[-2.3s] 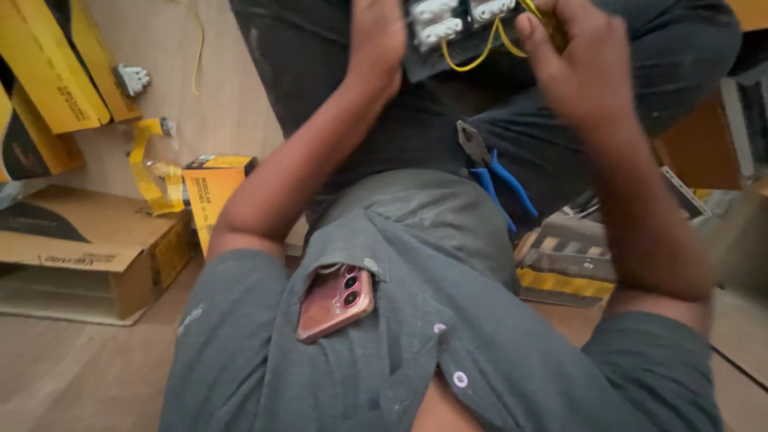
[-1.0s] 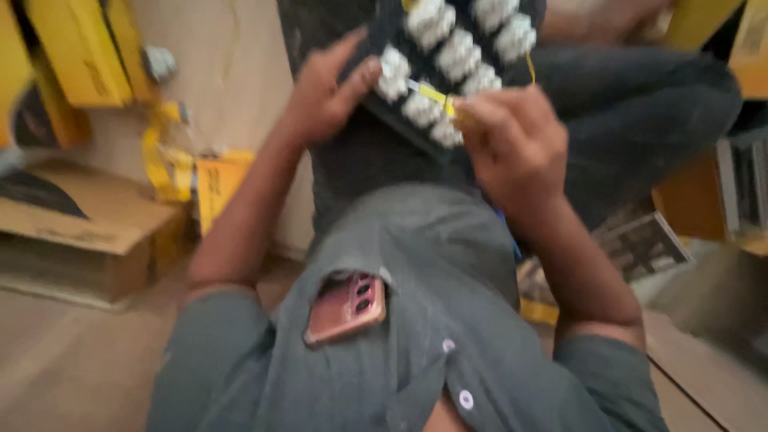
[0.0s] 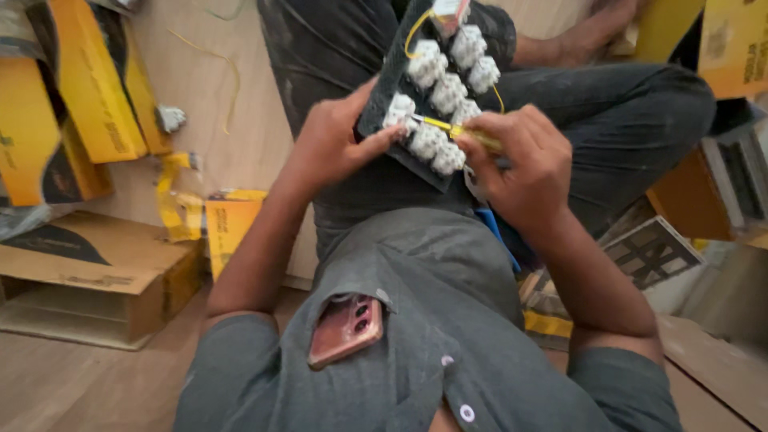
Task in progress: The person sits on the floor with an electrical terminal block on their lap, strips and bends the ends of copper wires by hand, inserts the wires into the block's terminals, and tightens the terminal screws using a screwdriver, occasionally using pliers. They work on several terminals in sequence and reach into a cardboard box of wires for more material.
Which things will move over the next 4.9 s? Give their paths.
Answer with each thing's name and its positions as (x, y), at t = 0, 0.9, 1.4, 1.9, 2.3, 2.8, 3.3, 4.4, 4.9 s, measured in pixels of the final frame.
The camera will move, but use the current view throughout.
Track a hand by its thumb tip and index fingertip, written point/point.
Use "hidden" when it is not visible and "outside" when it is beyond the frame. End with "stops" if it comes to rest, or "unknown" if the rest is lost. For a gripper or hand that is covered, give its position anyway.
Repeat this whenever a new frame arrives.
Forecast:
dark switch panel with white terminals: (434, 90) (523, 104) (524, 110) (521, 105) (519, 108) (521, 110) (515, 95) (428, 110) (332, 99)
yellow screwdriver: (458, 131) (563, 168) (555, 176) (554, 175) (560, 171) (559, 173) (543, 159) (487, 148) (384, 91)
left hand: (399, 132)/(387, 69) (510, 164)/(504, 99) (506, 172)/(501, 109) (503, 168)/(499, 104) (503, 171)/(498, 108) (502, 171)/(497, 107) (493, 156)/(484, 89) (407, 137)/(388, 87) (300, 123)/(290, 98)
right hand: (457, 136)/(473, 124) (586, 181)/(604, 158) (589, 174)/(590, 158) (587, 175)/(590, 159) (584, 181)/(594, 164) (583, 180)/(592, 162) (575, 161)/(583, 153) (493, 146)/(499, 136) (365, 116)/(382, 95)

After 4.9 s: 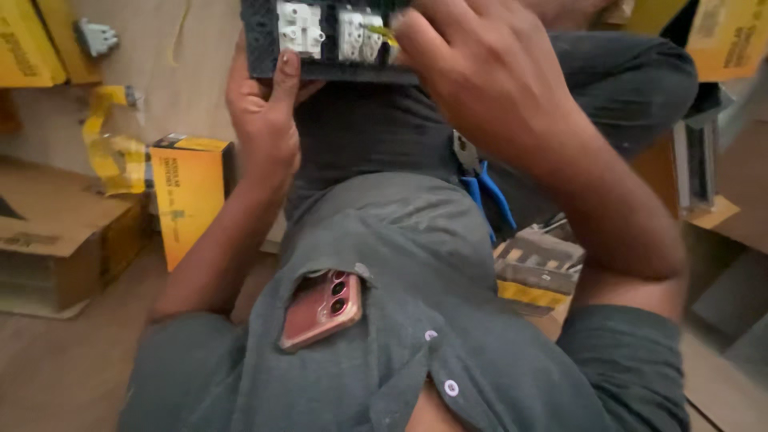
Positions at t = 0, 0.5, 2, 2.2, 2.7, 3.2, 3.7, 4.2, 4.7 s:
dark switch panel with white terminals: (336, 30) (316, 22) (342, 24) stops
yellow screwdriver: (384, 32) (367, 21) (395, 55) (383, 159) (402, 136) stops
blue-handled pliers: (479, 180) (479, 180) (479, 180) (479, 180) (479, 180) (481, 178) (526, 157) (539, 114) (530, 124)
piece of yellow wire: (182, 24) (182, 24) (182, 24) hidden hidden hidden (488, 75) (621, 106) (605, 115)
left hand: (288, 59)/(275, 23) (279, 61)/(263, 31) (179, 51)/(170, 10) (183, 51)/(189, 25) (241, 63)/(248, 46) (253, 19)/(253, 24) (470, 79)/(479, 39) (561, 112)/(590, 97) (553, 118)/(580, 104)
right hand: (390, 56)/(417, 28) (362, 39)/(384, 16) (416, 76)/(416, 51) (393, 164)/(392, 144) (472, 188)/(487, 171) (499, 220)/(507, 196) (535, 205)/(538, 173) (565, 136)/(570, 87) (545, 138)/(568, 108)

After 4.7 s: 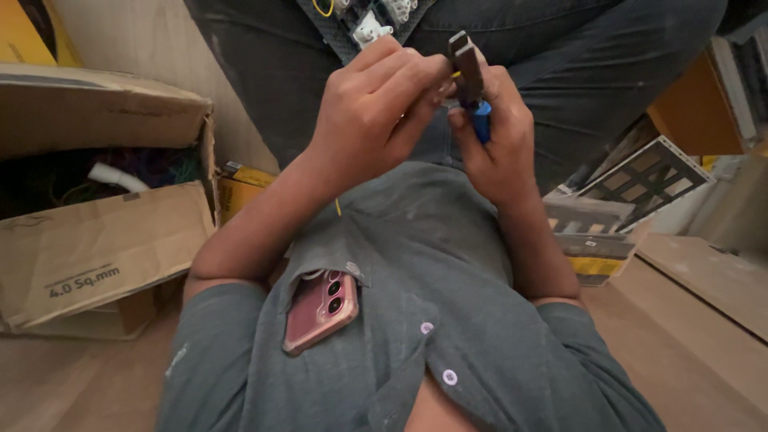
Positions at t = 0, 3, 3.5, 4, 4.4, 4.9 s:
blue-handled pliers: (472, 90) hidden (499, 168) stops
piece of yellow wire: (451, 77) outside outside (513, 35) (509, 52) (506, 59)
left hand: (431, 88)/(444, 68) outside outside (537, 87)/(541, 74) (511, 90)/(529, 83) (511, 84)/(539, 79)
right hand: (453, 107)/(462, 71) outside (537, 177)/(547, 134) (565, 84)/(576, 76) (560, 102)/(576, 78) (593, 101)/(582, 87)

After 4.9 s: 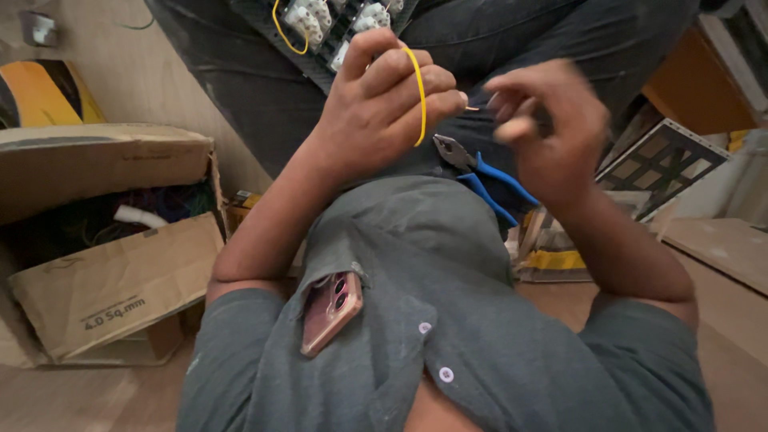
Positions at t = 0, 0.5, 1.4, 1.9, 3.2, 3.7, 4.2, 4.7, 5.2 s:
dark switch panel with white terminals: (326, 24) (326, 24) (326, 24) (326, 24) hidden hidden (320, 74) (298, 73) (300, 74)
piece of yellow wire: (421, 84) (426, 83) (417, 93) (404, 99) (306, 97) (301, 101) (219, 123) (190, 117) (196, 115)
left hand: (432, 104)/(451, 98) (451, 93)/(463, 91) (449, 119)/(460, 112) (424, 121)/(441, 113) (328, 109)/(323, 103) (318, 106)/(316, 97) (253, 115)/(247, 110) (220, 113)/(207, 100) (224, 111)/(210, 97)
right hand: (502, 113)/(496, 99) (495, 96)/(501, 85) (484, 131)/(483, 116) (452, 126)/(469, 114) unknown

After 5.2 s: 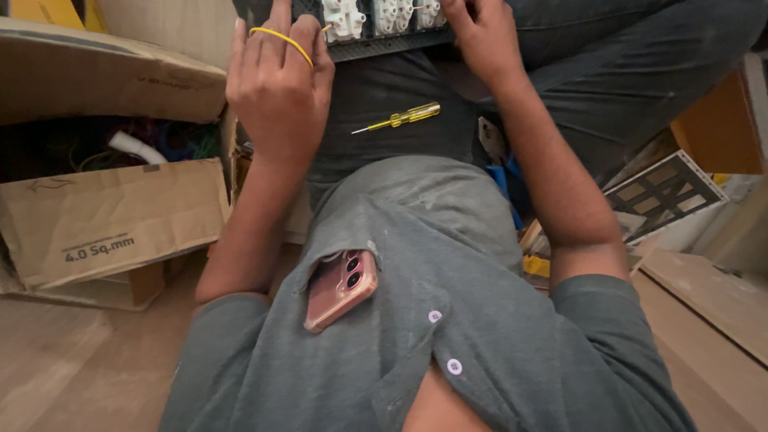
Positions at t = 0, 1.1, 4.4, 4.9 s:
dark switch panel with white terminals: (378, 22) (418, 21) stops
yellow screwdriver: (400, 119) (399, 120) (436, 3) (437, 2)
piece of yellow wire: (284, 37) (367, 12) outside outside
left hand: (314, 40)/(307, 20) (382, 25)/(376, 18) (378, 17)/outside (367, 23)/outside
right hand: outside/(456, 11) (440, 108)/(455, 75) (438, 20)/outside (431, 21)/outside

